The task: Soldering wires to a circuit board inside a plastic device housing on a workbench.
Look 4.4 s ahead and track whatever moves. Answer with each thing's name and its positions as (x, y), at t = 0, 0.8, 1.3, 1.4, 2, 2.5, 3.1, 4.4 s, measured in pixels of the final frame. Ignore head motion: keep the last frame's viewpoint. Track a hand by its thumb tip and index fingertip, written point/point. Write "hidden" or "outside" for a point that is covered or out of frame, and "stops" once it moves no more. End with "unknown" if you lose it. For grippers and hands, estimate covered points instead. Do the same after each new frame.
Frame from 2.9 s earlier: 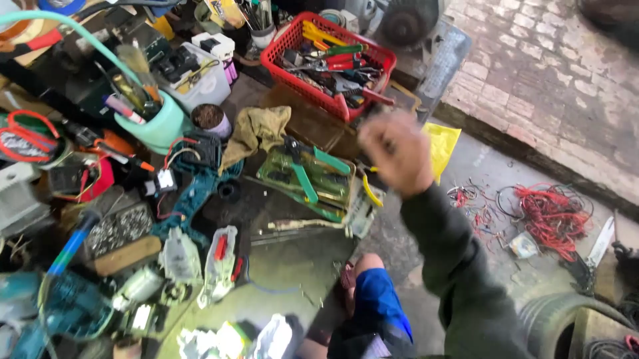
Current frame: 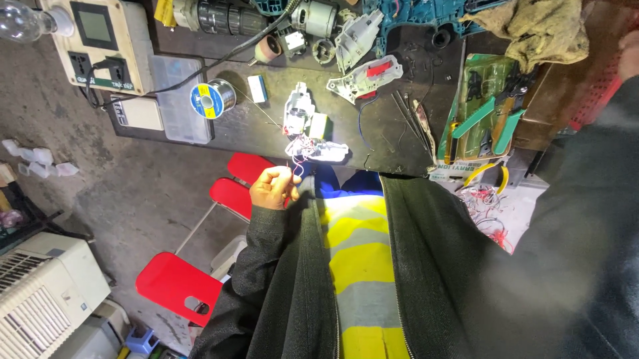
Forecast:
small folding knife: hidden (495, 163) (314, 192) (305, 193) (295, 194) (293, 195) (297, 198) (296, 189)
small green circuit board with wires: (297, 178) (294, 175) (286, 180) (285, 182) (274, 178) (274, 179) (279, 177) (285, 172)
left hand: (288, 171)/(288, 170) (295, 178)/(293, 175) (291, 183)/(290, 183) (290, 185)/(289, 184) (277, 182)/(275, 186) (276, 182)/(273, 184) (277, 175)/(276, 178) (280, 168)/(281, 172)

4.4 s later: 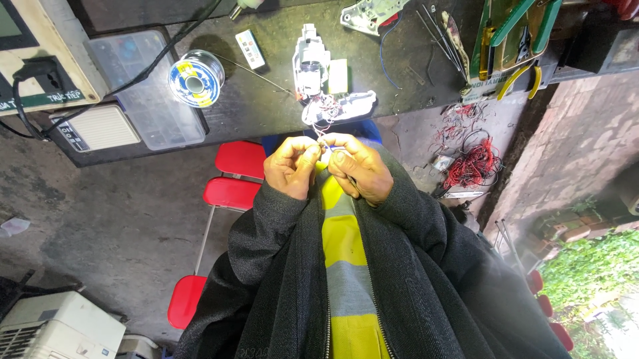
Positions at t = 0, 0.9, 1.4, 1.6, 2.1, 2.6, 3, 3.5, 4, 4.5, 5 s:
right hand: (339, 156)/(324, 141) (331, 164)/(322, 141) (334, 161)/(320, 142) (334, 164)/(321, 142) (334, 163)/(322, 140) (339, 155)/(322, 139) (354, 166)/(336, 153) (340, 170)/(328, 144) stops

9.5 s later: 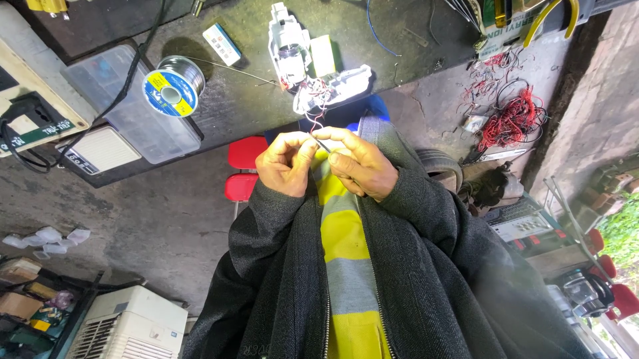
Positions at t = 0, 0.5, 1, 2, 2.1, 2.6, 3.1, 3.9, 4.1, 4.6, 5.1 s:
small folding knife: (333, 156) (340, 151) (332, 154) (342, 152) (342, 151) (335, 154) (335, 150) (433, 121) (419, 130) (389, 140) (377, 141)
small green circuit board with wires: (315, 138) (315, 138) (313, 136) (316, 136) (317, 136) (315, 135) (315, 129) (303, 136) (302, 135) (306, 141) (308, 139)
left hand: (315, 139)/(314, 139) (313, 138)/(313, 140) (310, 136)/(313, 143) (311, 134)/(314, 139) (310, 134)/(314, 139) (311, 135)/(315, 141) (311, 132)/(316, 137) (273, 125)/(276, 123) (272, 127)/(276, 123) (280, 133)/(284, 130) (283, 135)/(285, 130)
right hand: (335, 156)/(317, 134) (341, 150)/(320, 131) (335, 155)/(317, 131) (341, 150)/(320, 128) (342, 149)/(323, 125) (336, 156)/(317, 133) (338, 148)/(320, 127) (452, 102)/(416, 104) (426, 106)/(404, 108) (389, 125)/(372, 107) (378, 131)/(361, 113)

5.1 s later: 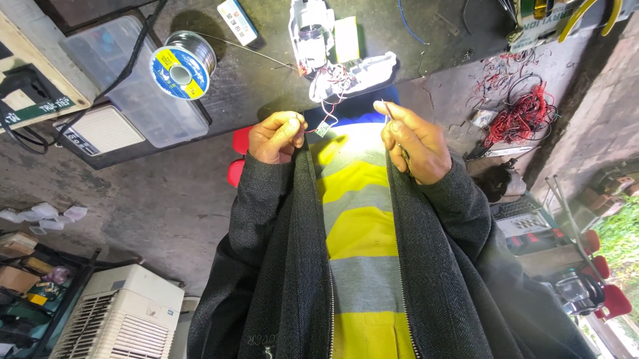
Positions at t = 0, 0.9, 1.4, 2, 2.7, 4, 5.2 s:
small folding knife: (396, 135) (348, 148) (347, 144) (351, 143) stops
left hand: (296, 123)/(299, 118) (326, 129)/(321, 124) (329, 131)/(328, 128) (332, 130)/(333, 130) (334, 130)/(333, 128) (335, 132)/(333, 133) (333, 127)/(331, 127)
right hand: (399, 125)/(381, 104) (352, 149)/(339, 119) (353, 150)/(338, 123) (354, 144)/(337, 124) (353, 147)/(336, 121) (354, 152)/(338, 129) (355, 148)/(337, 126)

